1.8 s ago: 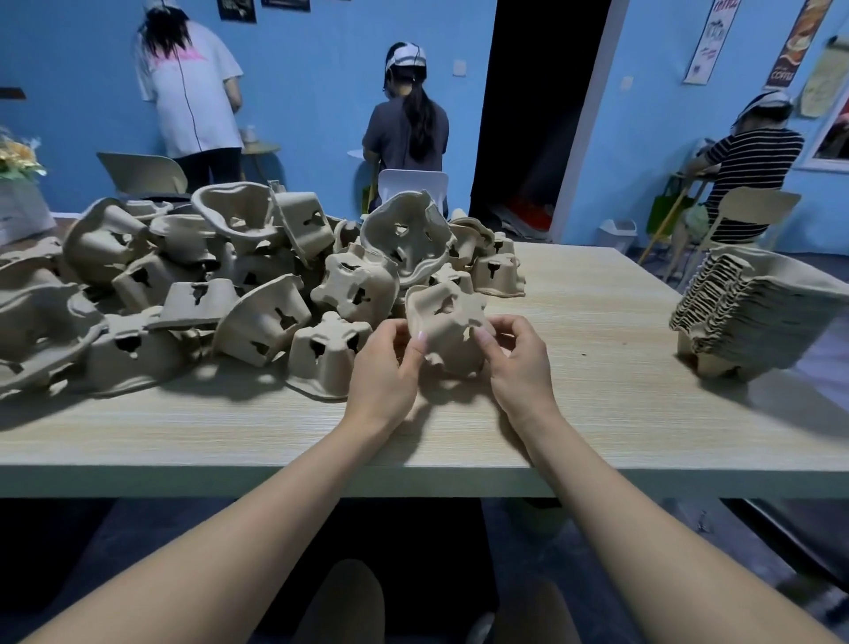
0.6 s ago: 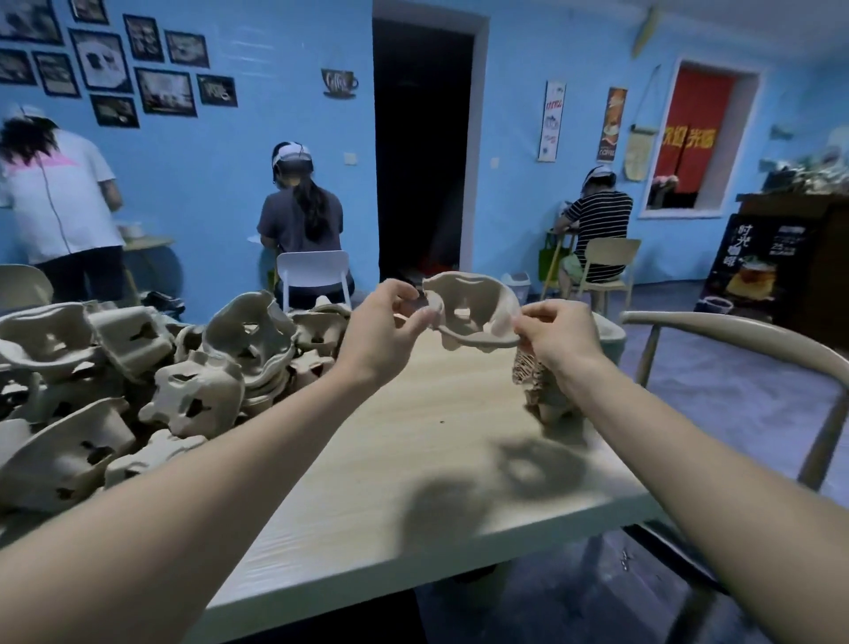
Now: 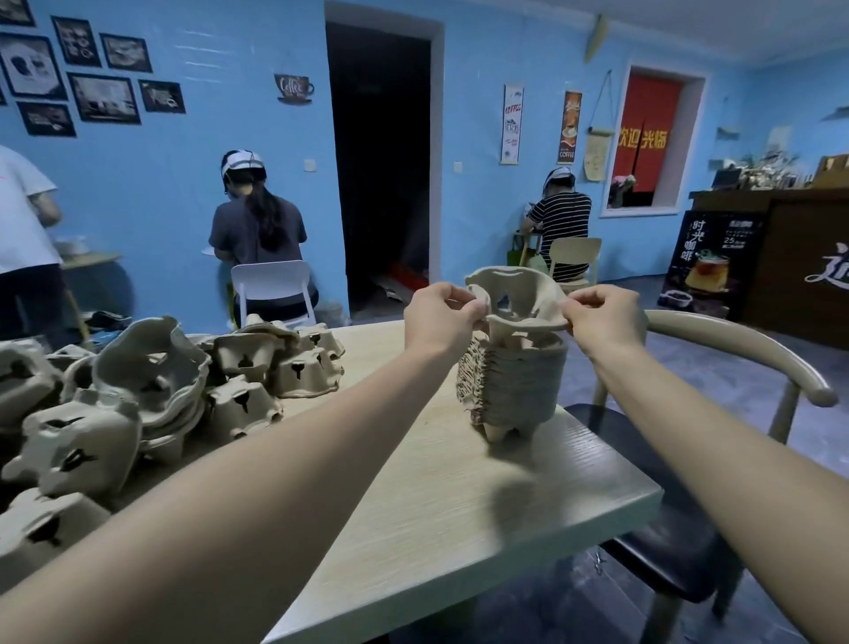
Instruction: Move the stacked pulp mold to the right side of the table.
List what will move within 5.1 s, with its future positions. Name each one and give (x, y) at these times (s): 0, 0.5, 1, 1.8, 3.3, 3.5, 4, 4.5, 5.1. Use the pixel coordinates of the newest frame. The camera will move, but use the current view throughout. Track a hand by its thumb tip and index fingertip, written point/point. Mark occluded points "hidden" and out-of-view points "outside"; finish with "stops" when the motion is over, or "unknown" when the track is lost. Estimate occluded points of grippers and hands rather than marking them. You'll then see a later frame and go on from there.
gray pulp cup holder: (517, 300) (514, 330) (488, 318) (520, 329) (520, 329) (520, 329) (520, 329) hidden hidden
gray pulp cup holder: (306, 373) (306, 373) (306, 373) (306, 373) (331, 393) (332, 390) (333, 417) (432, 309) (521, 314)
left hand: (482, 301)/(478, 303) (481, 328)/(474, 326) (426, 343)/(418, 330) (286, 411)/(282, 390) (280, 380)/(290, 364) (293, 366)/(297, 353) (313, 372)/(322, 362) (388, 314)/(382, 314) (491, 321)/(477, 287)
right hand: (565, 299)/(561, 299) (570, 324)/(552, 333) (500, 311)/(498, 302) (325, 384)/(331, 370) (356, 400)/(352, 402) (348, 403)/(350, 405) (329, 367)/(336, 372) (472, 284)/(473, 284) (565, 306)/(566, 309)

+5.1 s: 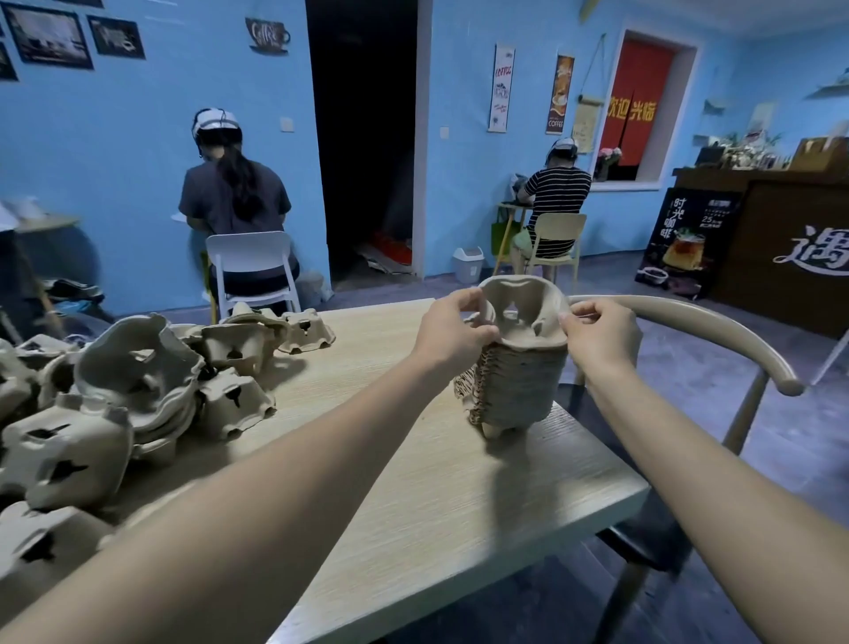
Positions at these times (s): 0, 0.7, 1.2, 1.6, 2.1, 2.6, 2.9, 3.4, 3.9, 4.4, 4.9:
gray pulp cup holder: (521, 313) (506, 330) (521, 331) (521, 331) (521, 331) (521, 331) (521, 331) (521, 331) (521, 331) (521, 331) hidden
gray pulp cup holder: (239, 347) (239, 347) (239, 347) (239, 343) (240, 338) (270, 365) (273, 375) (310, 382) (365, 384) (383, 368) (435, 311)
gray pulp cup holder: (137, 367) (137, 367) (137, 367) (137, 367) (100, 360) (119, 365) (93, 365) (197, 367) (265, 367) (248, 370) (260, 379)
left hand: (496, 326)/(480, 288) (476, 329)/(458, 305) (331, 371)/(325, 343) (288, 338)/(293, 311) (211, 317)/(216, 325) (250, 339)/(255, 347) (217, 377)/(224, 357) (241, 425)/(247, 420) (319, 413)/(336, 423) (333, 370)/(332, 330) (395, 316)/(397, 313)
right hand: (567, 309)/(568, 311) (536, 314)/(527, 309) (372, 349)/(371, 334) (315, 337)/(313, 323) (248, 334)/(236, 319) (286, 361)/(279, 353) (301, 368)/(299, 362) (333, 391)/(336, 384) (380, 394)/(385, 389) (405, 366)/(417, 366) (484, 307)/(492, 297)

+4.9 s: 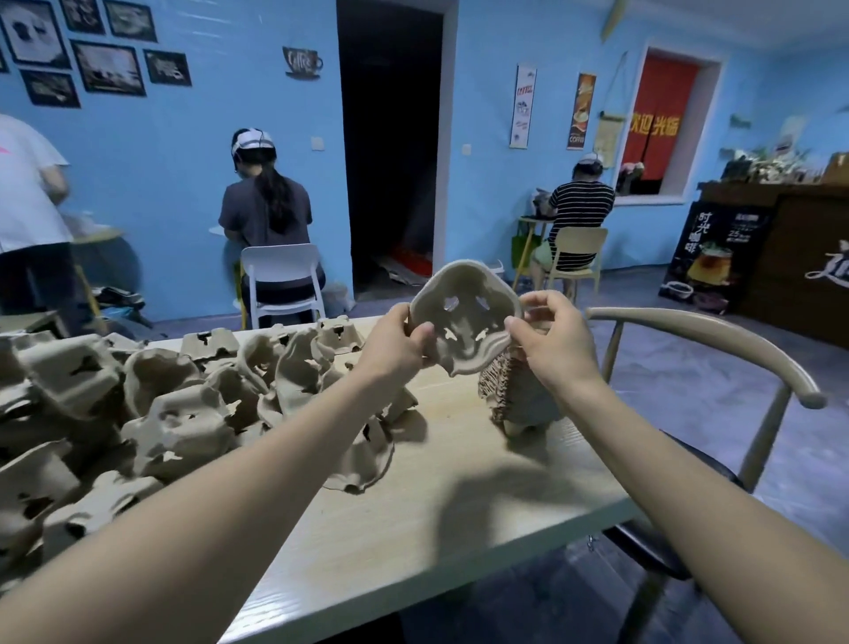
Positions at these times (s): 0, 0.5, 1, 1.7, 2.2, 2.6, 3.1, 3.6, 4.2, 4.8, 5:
gray pulp cup holder: (464, 316) (538, 302) (541, 327) (535, 332) (542, 332) (542, 332) (542, 332) (542, 332) (542, 332) (542, 332) hidden
gray pulp cup holder: (399, 405) (399, 405) (399, 405) (399, 405) (399, 405) (399, 405) (382, 389) (386, 405) (371, 387) (424, 332) (457, 305)
left hand: (429, 320)/(430, 317) (511, 308)/(495, 293) (514, 320)/(503, 315) (506, 329)/(499, 318) (386, 422)/(388, 400) (346, 453)/(355, 431) (347, 456)/(352, 434) (354, 440)/(351, 424) (341, 381)/(341, 384) (387, 320)/(380, 333) (427, 310)/(424, 312)
right hand: (508, 313)/(516, 304) (587, 307)/(586, 302) (593, 331)/(580, 341) (577, 330)/(579, 319) (441, 397)/(442, 381) (395, 404)/(405, 375) (396, 403)/(395, 406) (404, 439)/(391, 430) (419, 419)/(410, 380) (458, 344)/(453, 344) (487, 307)/(502, 299)

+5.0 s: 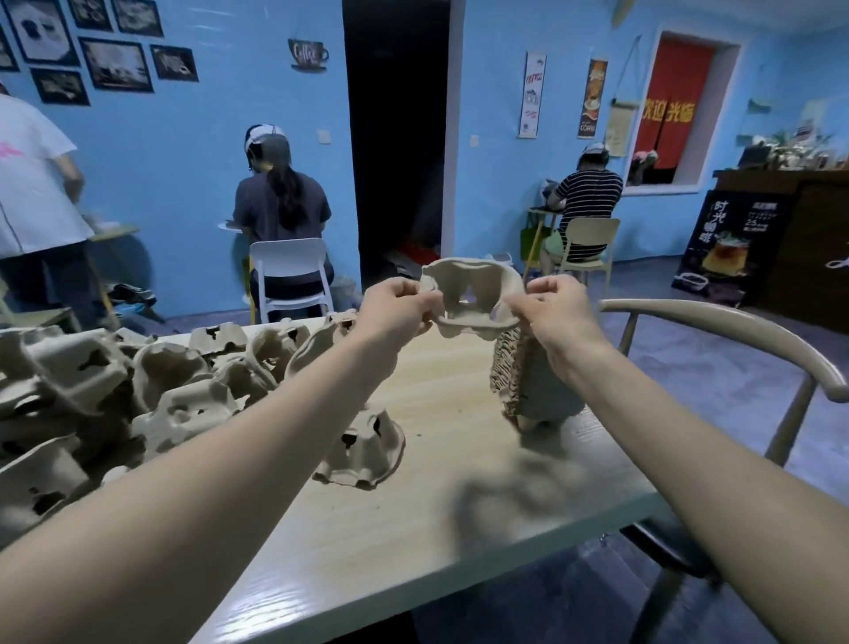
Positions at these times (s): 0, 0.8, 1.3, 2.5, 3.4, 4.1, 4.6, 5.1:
gray pulp cup holder: (471, 295) (557, 314) (550, 321) (555, 325) (555, 325) (555, 325) hidden hidden
gray pulp cup holder: (362, 449) hidden hidden (387, 459) (392, 433) (427, 339) (547, 285) (556, 314)
left hand: (439, 301)/(436, 303) (527, 316)/(521, 332) (518, 321)/(508, 319) (376, 471)/(372, 430) (348, 425)/(358, 433) (377, 330)/(385, 342) (510, 271)/(510, 277) (525, 302)/(519, 309)
right hand: (501, 298)/(517, 289) (604, 302)/(591, 304) (585, 308)/(580, 309) (414, 449)/(414, 421) (434, 443)/(421, 425) (465, 335)/(475, 331) (591, 280)/(586, 277) (611, 306)/(598, 300)

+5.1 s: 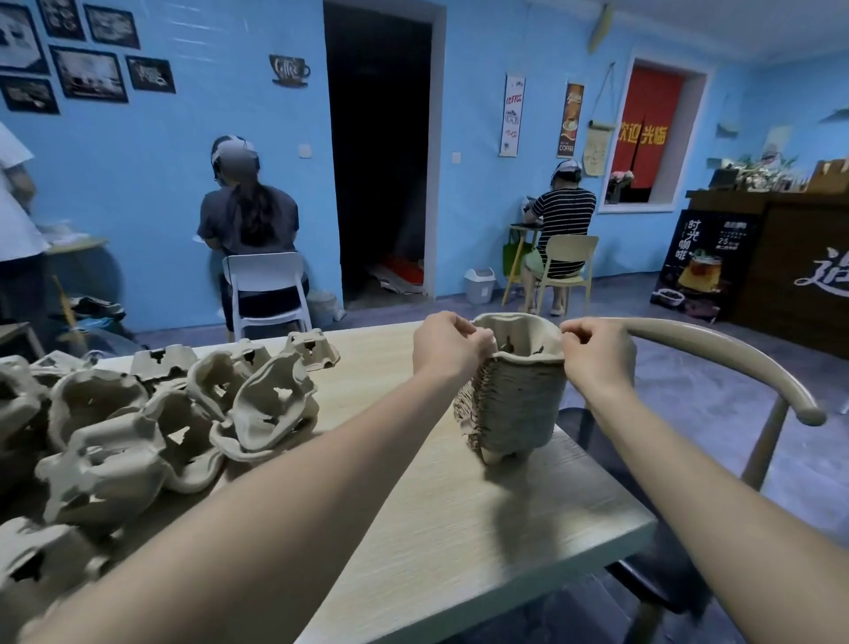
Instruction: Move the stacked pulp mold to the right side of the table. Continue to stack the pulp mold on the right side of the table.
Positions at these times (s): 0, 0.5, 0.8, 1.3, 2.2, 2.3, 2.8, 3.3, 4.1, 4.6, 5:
gray pulp cup holder: (519, 339) (488, 337) (521, 345) (521, 345) (521, 345) (521, 345) (521, 345) (521, 345) hidden hidden hidden
gray pulp cup holder: (273, 400) (273, 400) (273, 400) (270, 395) (271, 369) (278, 360) (314, 374) (369, 352) (521, 314) (520, 337) (515, 340)
left hand: (485, 326)/(479, 334) (444, 362)/(430, 347) (344, 414)/(337, 394) (279, 447)/(270, 425) (251, 391)/(247, 390) (259, 378)/(255, 376) (307, 352)/(310, 359) (338, 361)/(321, 342) (487, 309)/(486, 322) (488, 334)/(485, 349) (485, 333)/(470, 338)
right hand: (574, 330)/(562, 324) (510, 327)/(503, 316) (415, 373)/(411, 358) (361, 456)/(366, 438) (342, 440)/(346, 420) (321, 427)/(326, 402) (314, 404)/(332, 363) (397, 342)/(407, 355) (568, 300)/(563, 300) (571, 326)/(555, 342) (556, 327)/(552, 338)

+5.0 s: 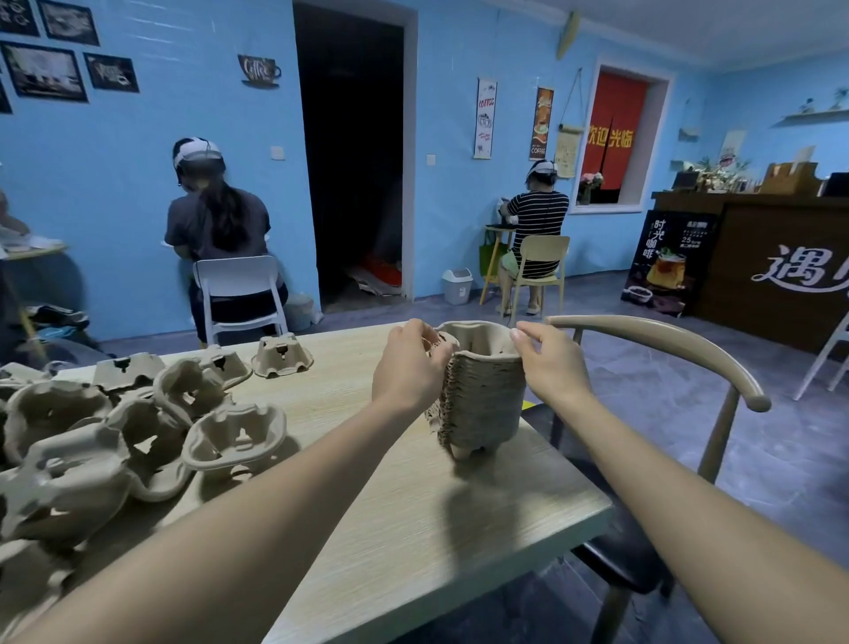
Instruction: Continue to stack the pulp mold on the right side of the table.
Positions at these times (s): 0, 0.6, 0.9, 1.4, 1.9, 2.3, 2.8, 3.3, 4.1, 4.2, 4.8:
gray pulp cup holder: (235, 440) (235, 440) (235, 440) (224, 444) (263, 431) (290, 450) (321, 363) (457, 298) (486, 333) (485, 334) (446, 338)
left hand: (450, 334)/(436, 339) (298, 456)/(293, 438) (231, 499)/(228, 479) (221, 506)/(219, 497) (217, 501)/(219, 491) (213, 437)/(223, 447) (284, 353)/(292, 369) (422, 299)/(413, 291) (455, 332)/(449, 324) (455, 331)/(450, 322) (390, 384)/(384, 367)
right hand: (517, 327)/(515, 337) (370, 401)/(368, 387) (294, 450)/(297, 434) (273, 429)/(292, 432) (327, 433)/(316, 436) (343, 408)/(334, 403) (368, 351)/(380, 346) (501, 296)/(509, 299) (532, 327)/(519, 334) (532, 329)/(522, 335) (465, 344)/(458, 336)

